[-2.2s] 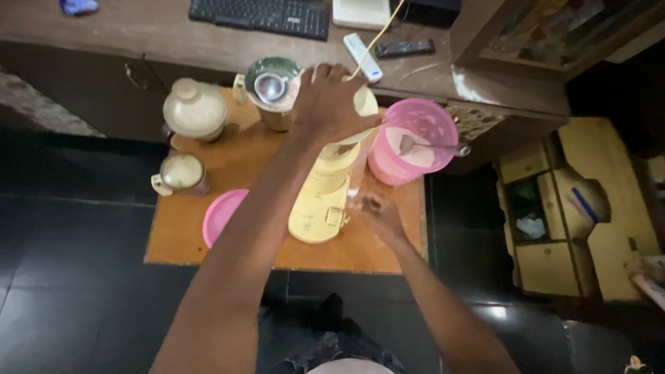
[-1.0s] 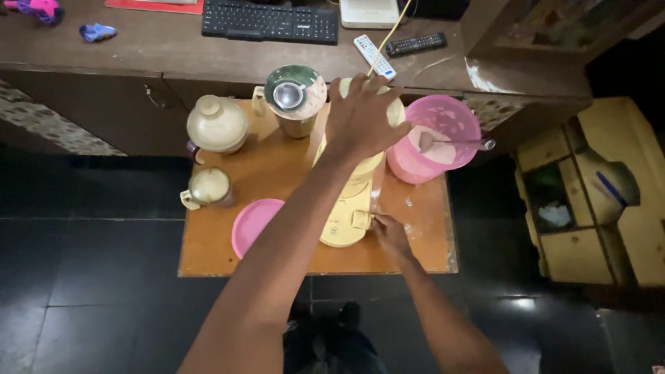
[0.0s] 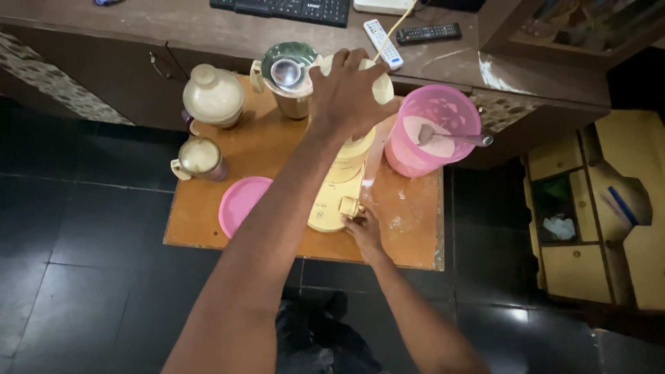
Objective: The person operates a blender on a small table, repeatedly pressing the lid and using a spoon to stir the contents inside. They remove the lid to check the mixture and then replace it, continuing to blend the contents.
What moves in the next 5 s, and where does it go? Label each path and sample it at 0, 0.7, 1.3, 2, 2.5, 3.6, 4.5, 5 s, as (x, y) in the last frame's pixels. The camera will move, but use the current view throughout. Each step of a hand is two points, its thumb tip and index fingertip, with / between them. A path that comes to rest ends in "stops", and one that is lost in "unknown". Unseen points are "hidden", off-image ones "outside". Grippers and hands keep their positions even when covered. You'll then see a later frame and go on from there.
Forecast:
left hand: (400, 109)/(386, 67) (387, 125)/(388, 71) stops
right hand: (343, 219)/(350, 207) (350, 220)/(357, 199) (357, 214)/(360, 197) stops

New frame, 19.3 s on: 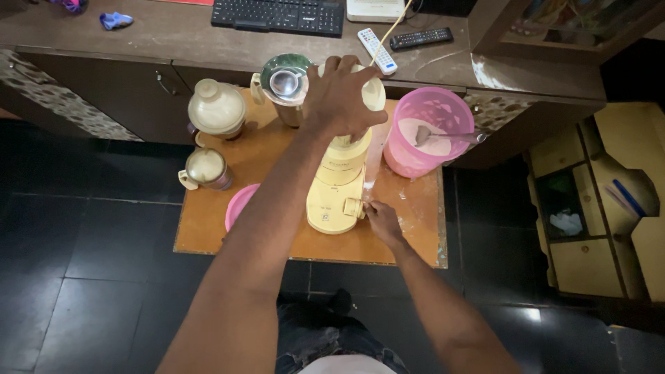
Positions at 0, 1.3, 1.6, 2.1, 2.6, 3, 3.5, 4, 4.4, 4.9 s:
left hand: (375, 124)/(376, 71) (374, 88)/(364, 60) (376, 88)/(368, 61) (378, 89)/(370, 58) (377, 90)/(369, 59) (377, 88)/(368, 59) (375, 89)/(366, 60) stops
right hand: (365, 204)/(366, 207) (387, 88)/(375, 75) (389, 88)/(372, 83) (390, 90)/(380, 78) (392, 88)/(378, 78) (390, 88)/(375, 77) stops

